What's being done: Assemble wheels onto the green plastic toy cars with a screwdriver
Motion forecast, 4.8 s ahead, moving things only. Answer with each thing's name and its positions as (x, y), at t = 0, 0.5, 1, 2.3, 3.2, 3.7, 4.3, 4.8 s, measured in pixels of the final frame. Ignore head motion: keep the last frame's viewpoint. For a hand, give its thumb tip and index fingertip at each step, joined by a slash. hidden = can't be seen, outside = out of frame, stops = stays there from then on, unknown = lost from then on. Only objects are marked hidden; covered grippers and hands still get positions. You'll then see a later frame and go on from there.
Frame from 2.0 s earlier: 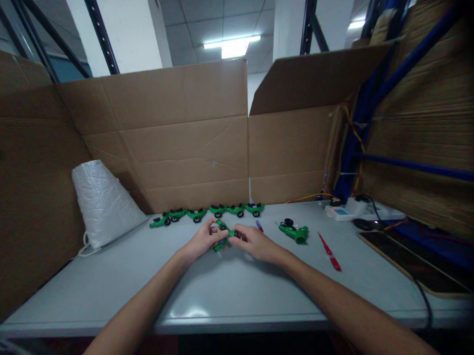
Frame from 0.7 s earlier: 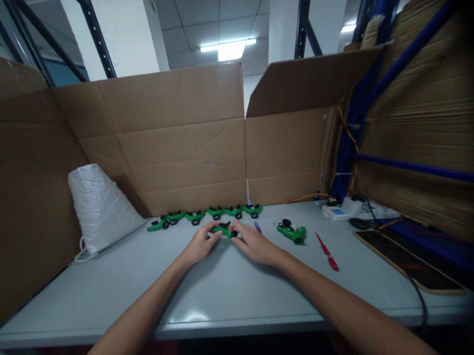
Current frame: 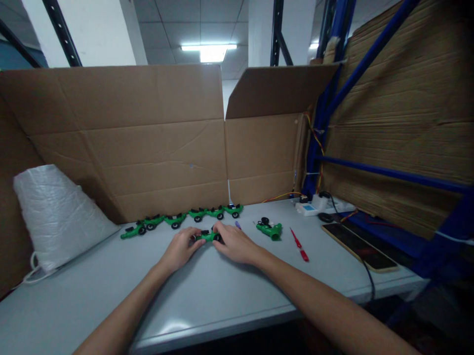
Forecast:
green toy car with black wheels: (208, 236) (210, 236) (210, 236) (258, 206) (252, 208) stops
right hand: (215, 242)/(213, 235) (218, 241)/(218, 236) (216, 243)/(220, 241) (260, 208)/(267, 209) (260, 210)/(259, 209) (257, 211)/(256, 209) (256, 214)/(259, 213) (252, 225)/(255, 220)

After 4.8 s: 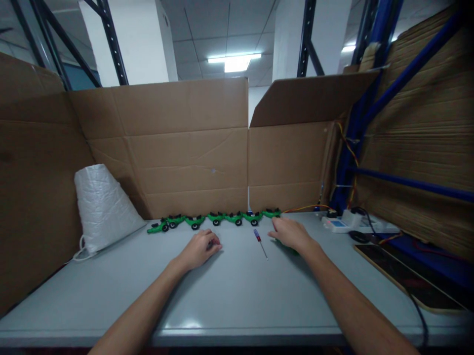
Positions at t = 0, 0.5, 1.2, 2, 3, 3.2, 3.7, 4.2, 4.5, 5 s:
green toy car body: (292, 249) (292, 252) (264, 263) (248, 261) (247, 255) (248, 256) (242, 257) (234, 252) stops
small screwdriver with blue and red handle: (259, 241) (259, 241) (240, 242) (217, 238) (227, 229) (218, 232) stops
left hand: (222, 247)/(219, 246) (222, 247)/(219, 247) (227, 249)/(226, 248) (211, 241)/(210, 241) (229, 248)/(230, 243) (231, 254)/(233, 248) (233, 259)/(232, 249) (225, 248)/(221, 248) stops
right hand: (271, 233)/(275, 229) (278, 241)/(276, 238) (249, 252)/(249, 251) (232, 246)/(238, 246) (234, 238)/(237, 243) (237, 235)/(241, 235) (242, 236)/(246, 241) (243, 241)/(244, 241) (242, 243)/(244, 244) (241, 242)/(242, 245)

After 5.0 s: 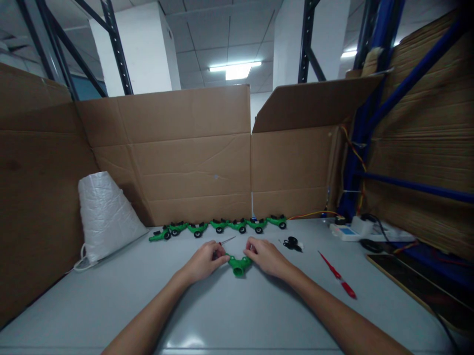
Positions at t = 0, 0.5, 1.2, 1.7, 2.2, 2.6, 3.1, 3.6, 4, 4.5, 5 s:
green toy car with black wheels: (197, 229) (197, 229) (197, 227) (196, 229) (187, 233) stops
left hand: (230, 258)/(225, 259) (229, 259)/(225, 258) (207, 241)/(208, 232) (197, 241)/(198, 235) (186, 241)/(184, 240) (189, 239)/(186, 237) (194, 242)/(190, 245) (198, 245)/(194, 247) (199, 246)/(196, 247) (202, 247)/(198, 248) (206, 248)/(203, 249)
right hand: (246, 251)/(247, 253) (244, 252)/(247, 255) (243, 255)/(245, 257) (243, 255)/(245, 257) (244, 256)/(245, 257) (244, 255)/(245, 257) (243, 254)/(246, 257) (241, 258)/(245, 261) (240, 262)/(245, 261) (239, 260)/(245, 261) (241, 256)/(244, 258)

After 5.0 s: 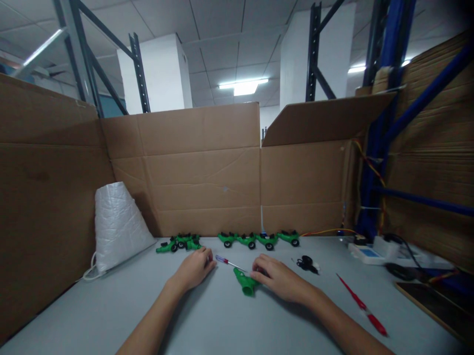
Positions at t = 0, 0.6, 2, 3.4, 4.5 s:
green toy car body: (246, 282) (248, 276) (242, 284) (241, 265) (234, 259)
left hand: (215, 262)/(212, 263) (233, 269)/(232, 269) (249, 296)/(241, 280) (244, 265)/(240, 266) (238, 256)/(237, 251)
right hand: (251, 273)/(255, 276) (253, 269)/(253, 274) (247, 276)/(253, 281) (249, 262)/(251, 263) (299, 254)/(297, 252)

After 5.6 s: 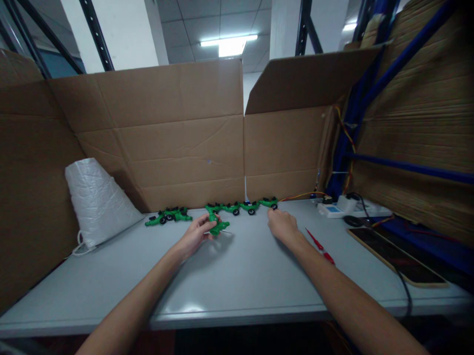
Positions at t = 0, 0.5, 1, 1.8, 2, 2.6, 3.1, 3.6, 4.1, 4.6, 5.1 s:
small black toy wheel: hidden hidden (244, 229) (248, 229) (248, 229) (238, 221) (237, 223) (236, 223) (241, 232) stops
left hand: (219, 223)/(221, 218) (218, 221)/(219, 217) (216, 216)/(216, 219) (218, 218)/(220, 216) (219, 219)/(221, 217) (223, 225)/(224, 226) (225, 227)/(223, 229) (224, 226)/(223, 226) stops
right hand: (276, 219)/(271, 217) (260, 224)/(254, 223) (247, 228)/(241, 227) (248, 226)/(246, 228) (250, 225)/(246, 227) (236, 218)/(238, 219) (237, 220)/(236, 219) (236, 220)/(236, 219) (241, 229)/(239, 233) (241, 232)/(238, 235) (246, 231)/(237, 232)

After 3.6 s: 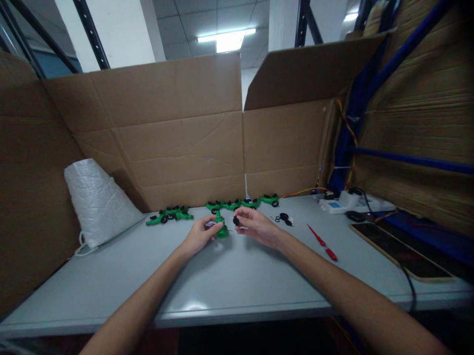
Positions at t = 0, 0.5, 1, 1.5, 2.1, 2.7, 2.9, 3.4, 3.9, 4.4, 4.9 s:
small black toy wheel: (236, 221) (242, 230) (241, 230) (241, 229) (241, 228) (241, 227) (234, 223) (231, 224) stops
right hand: (236, 218)/(236, 217) (241, 227)/(240, 231) (241, 230)/(239, 233) (247, 229)/(238, 230) (245, 227)/(243, 227) (240, 225)/(239, 226) (232, 221)/(234, 221) (231, 224)/(233, 222) stops

